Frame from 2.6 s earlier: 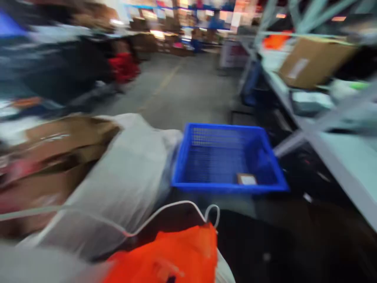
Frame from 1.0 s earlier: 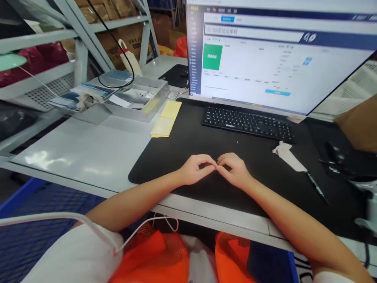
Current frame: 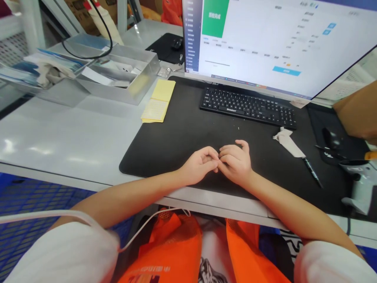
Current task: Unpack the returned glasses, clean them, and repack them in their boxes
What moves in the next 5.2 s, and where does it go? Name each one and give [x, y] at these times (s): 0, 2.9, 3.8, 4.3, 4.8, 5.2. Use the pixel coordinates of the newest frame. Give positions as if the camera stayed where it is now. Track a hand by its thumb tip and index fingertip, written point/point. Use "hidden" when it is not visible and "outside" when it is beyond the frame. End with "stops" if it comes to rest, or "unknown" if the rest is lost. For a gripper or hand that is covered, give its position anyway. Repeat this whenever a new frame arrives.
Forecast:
small flat cardboard parcel with shipping label: hidden hidden [132, 184] [79, 208] [16, 182] [151, 130]

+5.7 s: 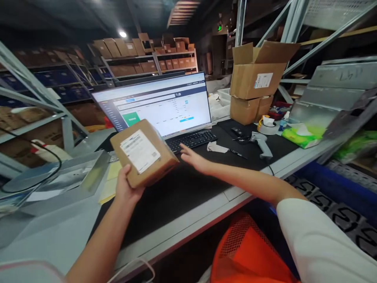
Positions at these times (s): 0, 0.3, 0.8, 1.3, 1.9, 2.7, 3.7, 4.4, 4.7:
small flat cardboard parcel with shipping label: [143, 153] [144, 159] [145, 166] [148, 166] [149, 166] [167, 176] [168, 177] [168, 177] [170, 174]
black computer mouse: [237, 131] [237, 131] [233, 128] [228, 127] [227, 125] [231, 129] [233, 129] [234, 129] [235, 131]
right hand: [180, 152]/[179, 142] [232, 126]/[235, 122] [232, 129]/[234, 125] unknown

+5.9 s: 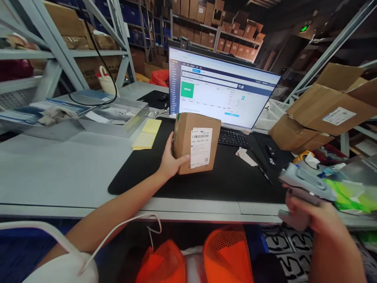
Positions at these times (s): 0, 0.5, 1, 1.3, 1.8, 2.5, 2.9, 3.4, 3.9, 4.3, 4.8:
small flat cardboard parcel with shipping label: [197, 143] [194, 143] [197, 153] [200, 160] stops
grey handheld barcode scanner: [303, 191] [290, 164] [293, 165] stops
left hand: [190, 155]/[172, 132] [182, 146]/[173, 135] [183, 149]/[183, 146] [188, 154]/[188, 151] [189, 154]/[188, 154] [190, 153]/[190, 155] [190, 153]/[189, 156] [190, 153]/[189, 157] [190, 153]/[189, 155] stops
right hand: [303, 198]/[299, 190] [279, 172]/[284, 177] unknown

